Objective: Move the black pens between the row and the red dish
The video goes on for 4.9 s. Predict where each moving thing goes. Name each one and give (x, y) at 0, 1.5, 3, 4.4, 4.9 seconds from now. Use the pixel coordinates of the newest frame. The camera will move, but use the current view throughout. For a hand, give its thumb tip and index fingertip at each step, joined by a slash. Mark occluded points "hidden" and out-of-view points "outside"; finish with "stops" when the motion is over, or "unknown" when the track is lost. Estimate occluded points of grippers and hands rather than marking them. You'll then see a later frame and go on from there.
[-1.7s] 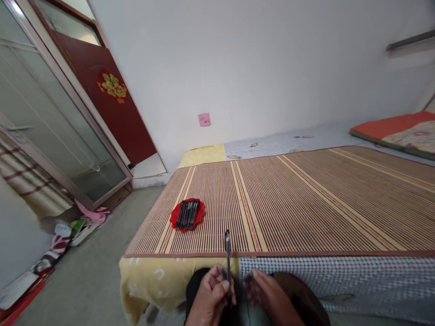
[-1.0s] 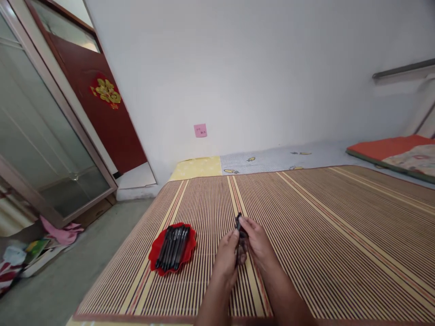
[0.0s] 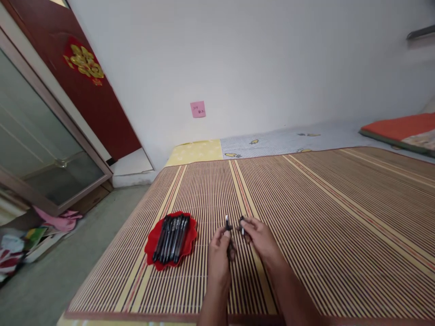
black pen: (228, 237) (233, 232) (240, 248) (247, 261) (235, 247)
black pen cap: (242, 225) (207, 228) stops
thin pen refill with tip: hidden hidden hidden (258, 229) (249, 228)
left hand: (229, 230)/(229, 229) (237, 231)/(235, 233) (242, 234)/(242, 244) (255, 249)/(250, 258) (249, 240)/(242, 245)
right hand: (240, 221)/(240, 223) (238, 217)/(236, 222) (240, 226)/(240, 228) (267, 210)/(266, 213) (254, 212)/(252, 215)

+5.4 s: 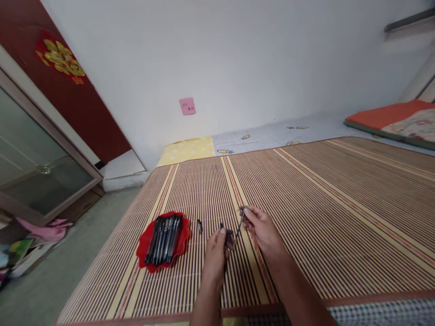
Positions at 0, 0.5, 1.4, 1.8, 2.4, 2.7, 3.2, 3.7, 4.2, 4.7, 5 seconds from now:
black pen: (223, 241) (187, 231) (182, 242) (201, 236) (208, 245) (206, 246) (208, 245) (212, 242) (211, 242) (201, 256) (201, 258)
thin pen refill with tip: (240, 225) (233, 240) (205, 244) hidden hidden hidden hidden hidden hidden hidden hidden
left hand: (227, 228)/(229, 238) (194, 226)/(192, 221) (183, 225)/(181, 226) (202, 224)/(203, 225) (199, 235)/(205, 228) (199, 235)/(204, 224) (199, 235)/(203, 223) (193, 230)/(198, 219) (179, 227)/(184, 222) (181, 229)/(186, 225) (188, 235)/(194, 238)
right hand: (242, 209)/(240, 210) (227, 220)/(229, 222) (208, 227)/(203, 228) (205, 247)/(206, 240) (212, 248)/(209, 242) (210, 249)/(204, 242) (209, 247)/(204, 238) (212, 249)/(209, 240) (211, 251)/(209, 240) (202, 257)/(201, 253) (205, 257)/(203, 252)

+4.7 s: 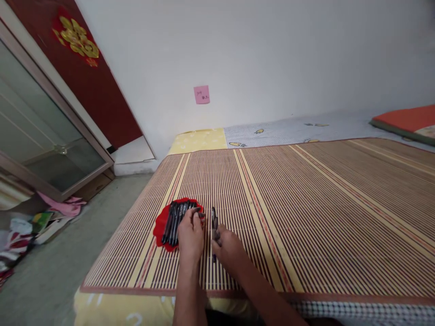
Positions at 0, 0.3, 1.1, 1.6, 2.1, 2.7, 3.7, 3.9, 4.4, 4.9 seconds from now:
left hand: (197, 213)/(201, 210) (203, 220)/(208, 223) (197, 215)/(201, 214) (197, 214)/(201, 214) (198, 214)/(201, 214) (198, 214)/(201, 214) (165, 215)/(163, 218) (180, 216)/(177, 218) (189, 221)/(183, 221) (188, 218)/(185, 218)
right hand: (215, 242)/(215, 238) (218, 242)/(217, 238) (211, 263)/(208, 253) (224, 218)/(216, 213) (221, 225)/(215, 219) (223, 223)/(215, 218) (255, 206)/(253, 209) (255, 206)/(253, 210) (260, 203)/(256, 207) (256, 205)/(252, 209)

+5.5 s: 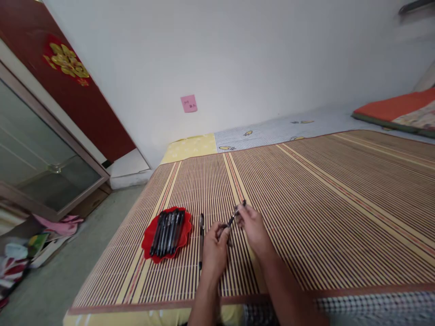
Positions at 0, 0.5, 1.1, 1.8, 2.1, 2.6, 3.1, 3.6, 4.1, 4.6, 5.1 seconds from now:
black pen: (229, 223) (225, 224) (225, 227) (223, 228) (251, 249) (170, 230) (179, 235) (180, 234) (182, 232) (210, 225) (221, 230)
black pen cap: (241, 206) (240, 213) (238, 214) (232, 214) (236, 213) (215, 215) (211, 216) (207, 220) stops
left hand: (229, 227)/(230, 229) (231, 225)/(228, 223) (231, 225)/(230, 230) (232, 226)/(229, 230) (255, 253)/(255, 252) (172, 221)/(172, 222) (180, 221)/(181, 221) (183, 221)/(184, 221) (185, 220)/(187, 221) (218, 226)/(214, 225) (229, 229)/(230, 231)
right hand: (239, 204)/(238, 211) (230, 210)/(233, 216) (229, 214)/(229, 217) (232, 212)/(228, 214) (236, 216)/(233, 212) (212, 219)/(209, 216) (210, 222)/(207, 216) (210, 227)/(205, 220) (209, 228)/(205, 219) (220, 215)/(219, 216) (227, 219)/(228, 219)

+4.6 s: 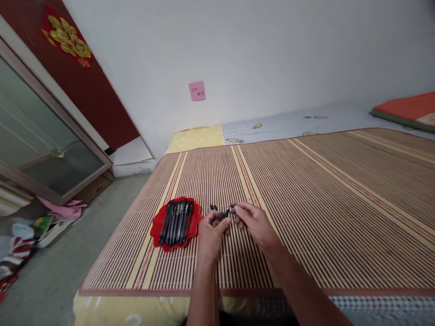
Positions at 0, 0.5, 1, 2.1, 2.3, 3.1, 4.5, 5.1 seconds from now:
black pen: (222, 216) (233, 222) (250, 258) (223, 240) (221, 241) (217, 237) (217, 240) (216, 241)
thin pen refill with tip: hidden hidden (256, 215) (234, 231) (231, 230) (225, 239) (222, 237) (222, 237)
left hand: (232, 218)/(226, 217) (243, 221)/(243, 224) (261, 239)/(251, 243) (222, 230)/(214, 223) (218, 231)/(213, 224) (215, 232)/(217, 225) (207, 228)/(208, 210) (208, 227)/(212, 215)
right hand: (233, 207)/(231, 208) (241, 212)/(240, 212) (257, 201)/(256, 200) (230, 218)/(230, 217) (230, 220)/(227, 216) (228, 238)/(224, 234) (226, 238)/(220, 236) (225, 237)/(217, 230)

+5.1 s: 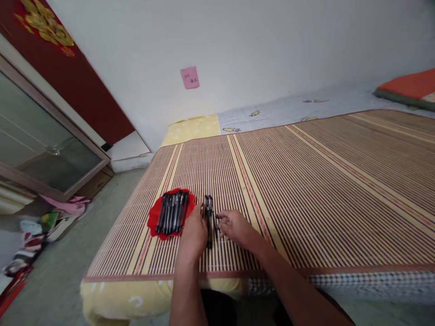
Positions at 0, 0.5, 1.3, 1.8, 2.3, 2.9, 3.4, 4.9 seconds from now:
black pen: hidden hidden hidden hidden (181, 210) (181, 210) (180, 210) (237, 215)
black pen cap: hidden hidden hidden hidden (185, 199) (185, 199) (184, 199) (262, 189)
left hand: (201, 216)/(206, 205) (199, 217)/(204, 207) (195, 216)/(201, 209) (204, 220)/(207, 226) (185, 214)/(184, 217) (178, 214)/(174, 214) (179, 214)/(174, 214) (242, 214)/(241, 217)
right hand: (219, 225)/(212, 219) (221, 231)/(211, 220) (218, 248)/(209, 225) (217, 235)/(211, 225) (223, 220)/(224, 225) (233, 210)/(233, 214) (231, 211)/(232, 216) (260, 187)/(259, 190)

